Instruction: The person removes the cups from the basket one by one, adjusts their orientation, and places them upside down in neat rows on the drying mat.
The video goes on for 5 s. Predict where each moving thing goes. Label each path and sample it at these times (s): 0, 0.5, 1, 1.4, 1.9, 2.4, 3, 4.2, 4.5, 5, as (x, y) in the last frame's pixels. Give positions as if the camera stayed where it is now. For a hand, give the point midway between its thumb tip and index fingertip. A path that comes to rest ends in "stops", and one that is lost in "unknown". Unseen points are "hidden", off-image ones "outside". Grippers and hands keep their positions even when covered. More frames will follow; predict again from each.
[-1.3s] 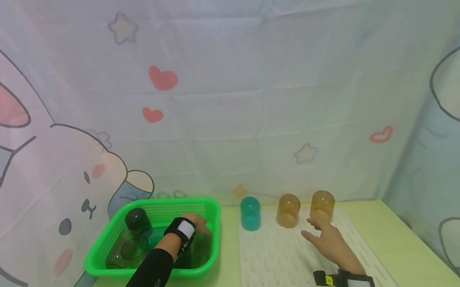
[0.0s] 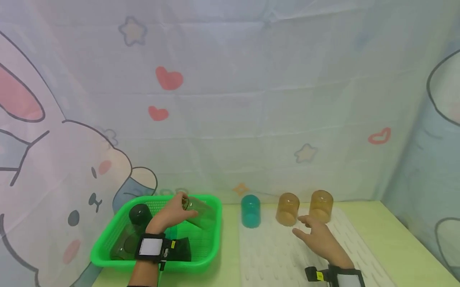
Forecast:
translucent pink cup: (201, 214) (223, 214) (254, 225) (262, 229) (259, 232) (258, 232) (258, 229) (260, 235) stops
left hand: (204, 200) (224, 203) (248, 213) (255, 216) (256, 219) (256, 216) (247, 212) (244, 227) stops
right hand: (296, 218) (293, 219) (280, 219) (270, 220) (264, 228) (262, 229) (264, 223) (265, 227) (262, 226) (262, 223)

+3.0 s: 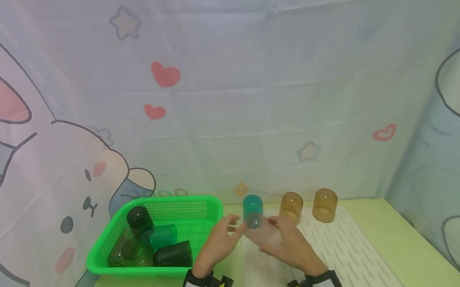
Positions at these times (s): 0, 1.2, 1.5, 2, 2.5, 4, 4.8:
left hand: (249, 214) (247, 230) (246, 231) (244, 230) (232, 231) (200, 244) (198, 238)
right hand: (267, 225) (268, 228) (265, 227) (265, 224) (283, 223) (294, 217) (294, 218)

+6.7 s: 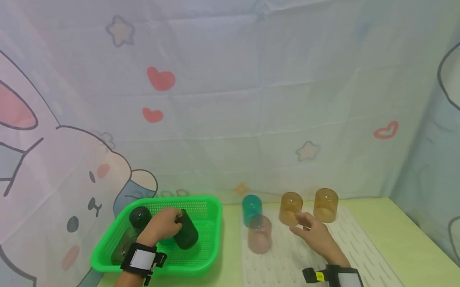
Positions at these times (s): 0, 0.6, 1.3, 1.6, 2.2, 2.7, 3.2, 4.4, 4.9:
large smoky gray cup: (184, 230) (198, 217) (212, 207) (232, 208) (254, 216) (265, 221) (274, 222) (298, 234) (295, 231)
left hand: (192, 219) (202, 211) (216, 206) (231, 206) (248, 209) (258, 214) (264, 215) (251, 226) (250, 232)
right hand: (293, 215) (292, 215) (291, 214) (293, 211) (287, 211) (281, 209) (282, 210) (301, 220) (294, 217)

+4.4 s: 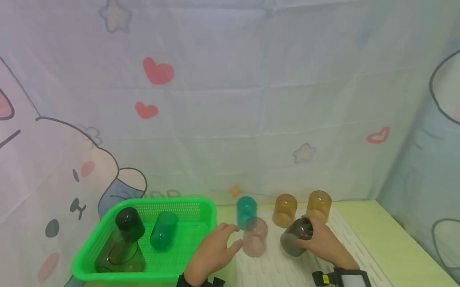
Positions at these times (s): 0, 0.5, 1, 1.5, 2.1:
left hand: (248, 229) (247, 235) (251, 239) (258, 242) (220, 232)

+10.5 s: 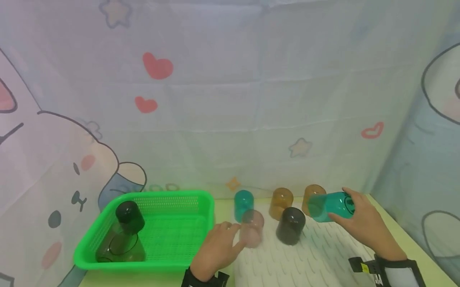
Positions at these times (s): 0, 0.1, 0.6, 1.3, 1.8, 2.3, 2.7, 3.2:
translucent teal cup: (331, 206) (335, 209) (329, 218) (326, 219) stops
left hand: (250, 227) (249, 227) (250, 234) (241, 239) (239, 242) (241, 243) (231, 231) (201, 212)
right hand: (333, 197) (335, 198) (327, 205) (326, 206) (321, 208) (325, 207) (328, 207) (324, 204)

